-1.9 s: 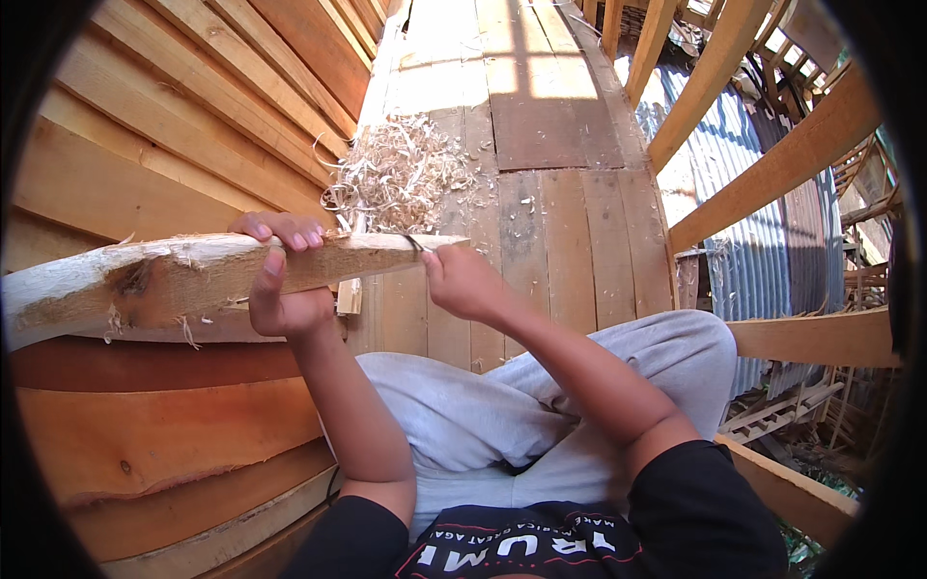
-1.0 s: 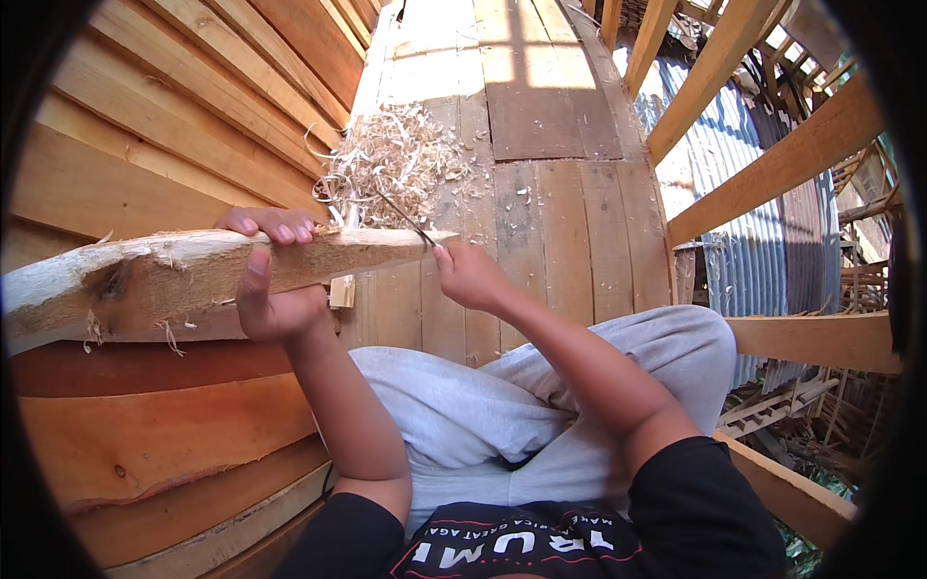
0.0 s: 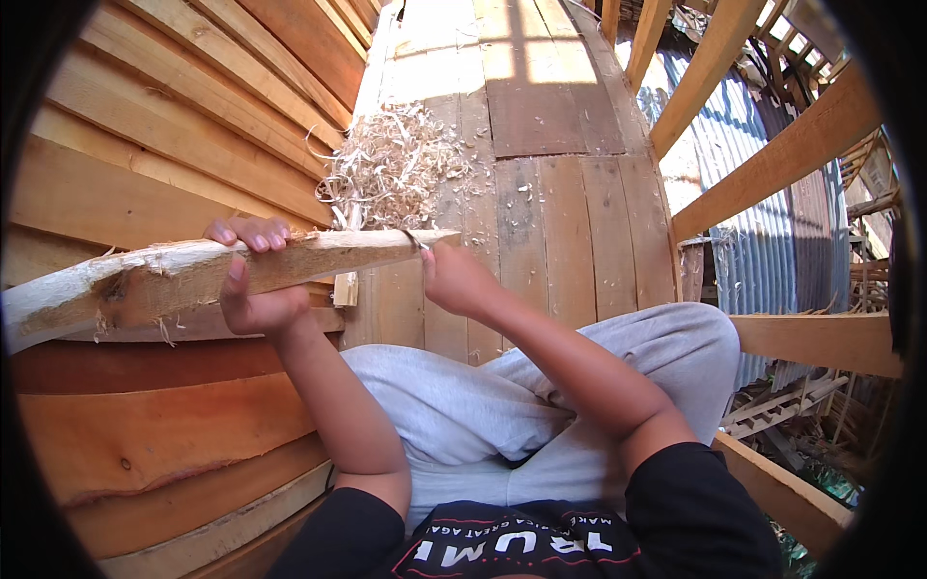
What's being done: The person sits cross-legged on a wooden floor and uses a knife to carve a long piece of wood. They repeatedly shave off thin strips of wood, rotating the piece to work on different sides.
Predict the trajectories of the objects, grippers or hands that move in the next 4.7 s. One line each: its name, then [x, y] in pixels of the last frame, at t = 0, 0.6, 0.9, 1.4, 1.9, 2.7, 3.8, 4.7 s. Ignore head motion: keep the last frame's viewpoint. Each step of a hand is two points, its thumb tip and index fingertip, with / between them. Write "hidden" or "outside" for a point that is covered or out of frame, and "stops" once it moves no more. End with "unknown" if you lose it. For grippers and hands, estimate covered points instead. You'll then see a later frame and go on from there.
long tapered piece of wood: [225, 272] [225, 281] [216, 286] [197, 284] [217, 247] [203, 314] [188, 371] [181, 375]
carving knife: [416, 242] [388, 249] [390, 256] [436, 238] [499, 238] [487, 227] [518, 252] [536, 263]
left hand: [235, 270]/[230, 239] [239, 280]/[231, 248] [233, 279]/[227, 248] [253, 274]/[245, 245] [282, 261]/[272, 236] [294, 282]/[276, 265] [200, 347]/[186, 330] [197, 347]/[184, 328]
right hand: [423, 256]/[434, 269] [416, 261]/[428, 277] [414, 263]/[427, 274] [442, 255]/[453, 263] [478, 250]/[488, 259] [499, 241]/[506, 251] [539, 235]/[537, 223] [559, 253]/[555, 239]

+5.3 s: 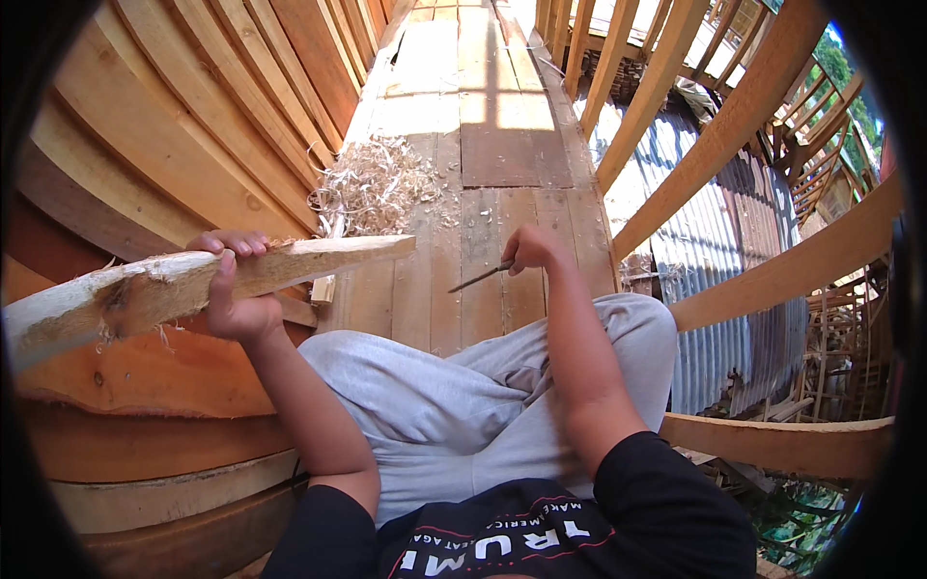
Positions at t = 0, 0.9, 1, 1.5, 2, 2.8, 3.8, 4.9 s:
long tapered piece of wood: [196, 281] [223, 253] [230, 242] [237, 266] [254, 243] [246, 218] [255, 236] [254, 235]
carving knife: [490, 272] [479, 227] [465, 232] [462, 238] [456, 229] [426, 231] [440, 235] [436, 233]
left hand: [227, 259]/[220, 244] [289, 237]/[277, 223] [297, 232]/[285, 219] [325, 246]/[314, 233] [322, 241]/[319, 226] [334, 231]/[298, 162] [335, 210]/[318, 208] [332, 211]/[319, 214]
right hand: [515, 273]/[510, 260] [483, 243]/[488, 242] [474, 246]/[480, 246] [466, 240]/[469, 249] [454, 240]/[460, 255] [437, 240]/[443, 254] [459, 240]/[456, 260] [453, 234]/[453, 260]

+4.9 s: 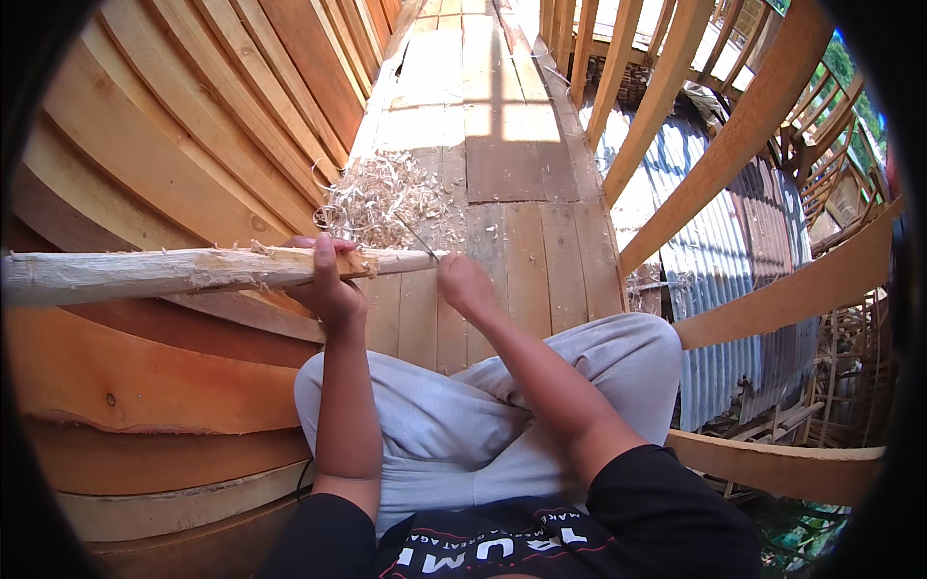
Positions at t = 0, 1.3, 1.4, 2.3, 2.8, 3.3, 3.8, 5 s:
long tapered piece of wood: [249, 268] [239, 273] [238, 268] [245, 265] [242, 272] [237, 277] [234, 274] [230, 266]
carving knife: [430, 253] [379, 263] [425, 259] [474, 272] [457, 264] [433, 262] [431, 259] [412, 263]
left hand: [322, 242]/[310, 245] [299, 250]/[288, 251] [301, 244]/[290, 246] [302, 244]/[291, 245] [300, 257]/[290, 247] [293, 268]/[288, 251] [296, 264]/[291, 250] [307, 259]/[294, 245]
right hand: [447, 254]/[448, 279] [392, 266]/[405, 287] [427, 264]/[435, 278] [462, 279]/[470, 288] [452, 274]/[464, 287] [440, 271]/[448, 285] [437, 267]/[446, 280] [421, 272]/[431, 282]

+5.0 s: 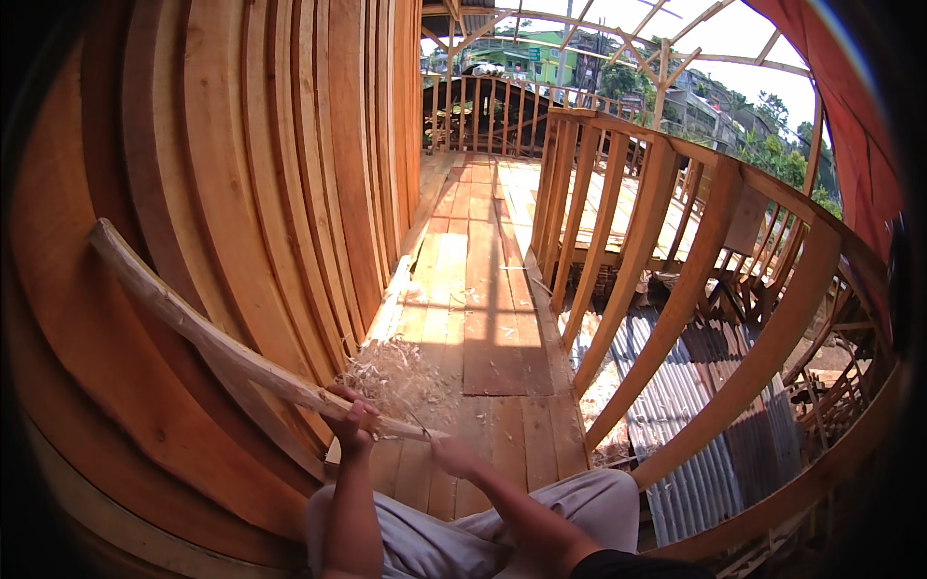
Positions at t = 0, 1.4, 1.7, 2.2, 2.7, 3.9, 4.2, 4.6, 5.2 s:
long tapered piece of wood: [290, 388] [296, 384] [306, 386] [305, 390] [297, 393] [302, 393] stops
carving knife: [424, 431] [453, 437] [450, 429] [443, 434] [416, 431] [428, 434] [446, 429] [454, 431] [419, 428]
left hand: [358, 405]/[346, 392] [355, 392]/[346, 388] [348, 394]/[342, 390] [348, 396]/[342, 387] [343, 399]/[338, 387] [344, 397]/[340, 385] [353, 395]/[349, 383] [354, 393]/[348, 383] [347, 388]/[342, 386]
right hand: [432, 438]/[436, 449] [451, 443]/[455, 456] [444, 440]/[447, 459] [441, 438]/[444, 450] [432, 438]/[438, 449] [437, 439]/[441, 452] [452, 439]/[456, 452] [458, 441]/[462, 453] [429, 436]/[436, 453]

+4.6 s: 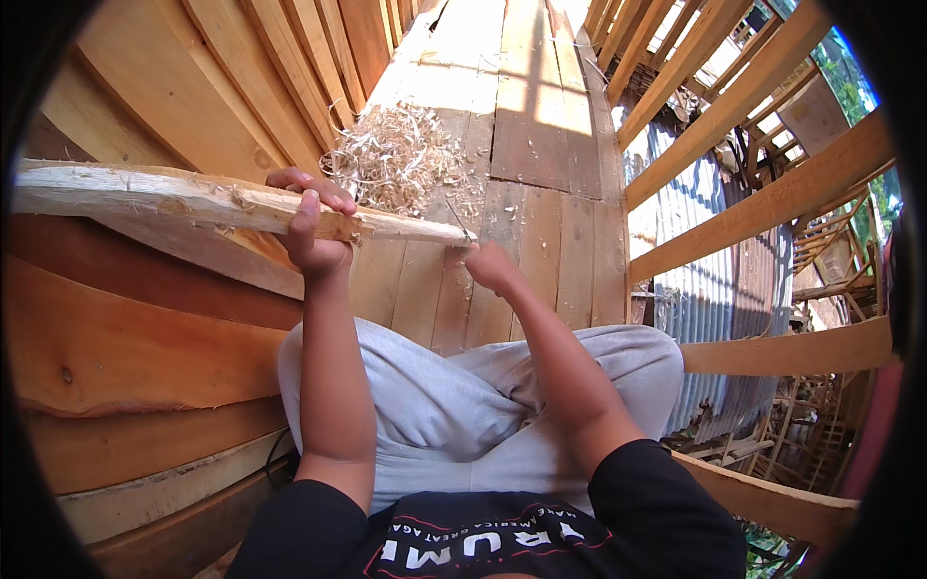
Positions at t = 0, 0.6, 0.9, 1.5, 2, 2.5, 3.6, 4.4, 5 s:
carving knife: [465, 232] [419, 227] [448, 224] [410, 225] [456, 226] [471, 232] [473, 244] stops
left hand: [310, 195]/[303, 178] [301, 188]/[296, 183] [304, 181]/[301, 183] [297, 183]/[295, 184] [304, 178]/[300, 180] [307, 179]/[299, 178] [320, 174]/[307, 173] [319, 173]/[311, 175] [312, 180]/[308, 182]
right hand: [470, 247]/[473, 261] [433, 240]/[440, 261] [450, 236]/[453, 256] [432, 236]/[438, 255] [461, 241]/[465, 258] [468, 241]/[472, 261] [472, 252]/[485, 273] [481, 253]/[496, 279] [481, 255]/[495, 280]

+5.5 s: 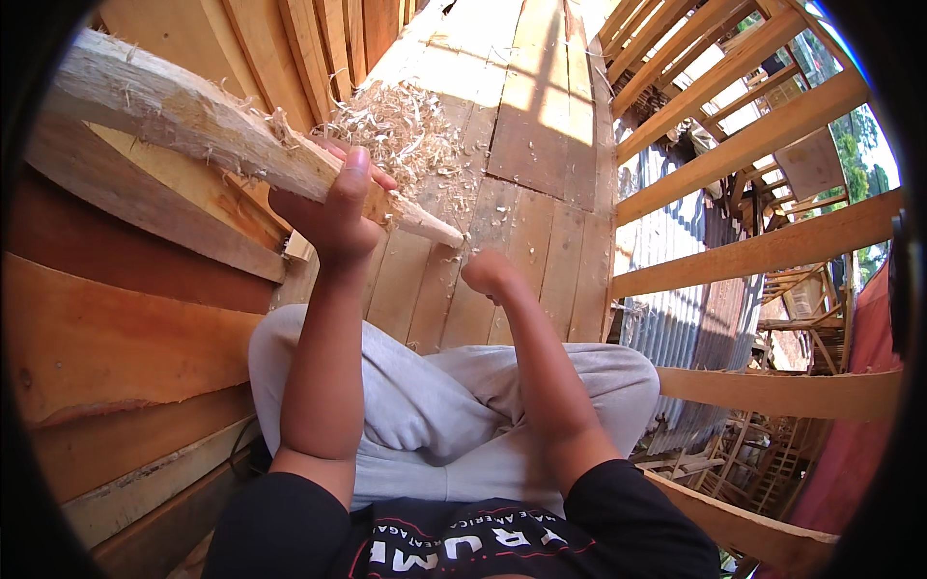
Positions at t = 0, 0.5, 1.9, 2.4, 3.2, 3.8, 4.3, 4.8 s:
long tapered piece of wood: [268, 152] [289, 150] [192, 195] [206, 193] [163, 224] [166, 212] [172, 210] [178, 210]
carving knife: [468, 248] [471, 258] [506, 222] [498, 260] [490, 267] [467, 314] [453, 276] [474, 280]
left hand: [349, 149]/[338, 153] [375, 158]/[363, 157] [249, 183]/[246, 171] [264, 181]/[259, 169] [239, 199]/[222, 194] [243, 192]/[230, 185] [245, 191]/[234, 179] [252, 191]/[243, 179]
right hand: [467, 261]/[476, 276] [469, 270]/[476, 281] [513, 250]/[514, 242] [523, 272]/[518, 257] [518, 278]/[511, 263] [492, 308]/[480, 299] [482, 281]/[477, 272] [504, 281]/[497, 267]

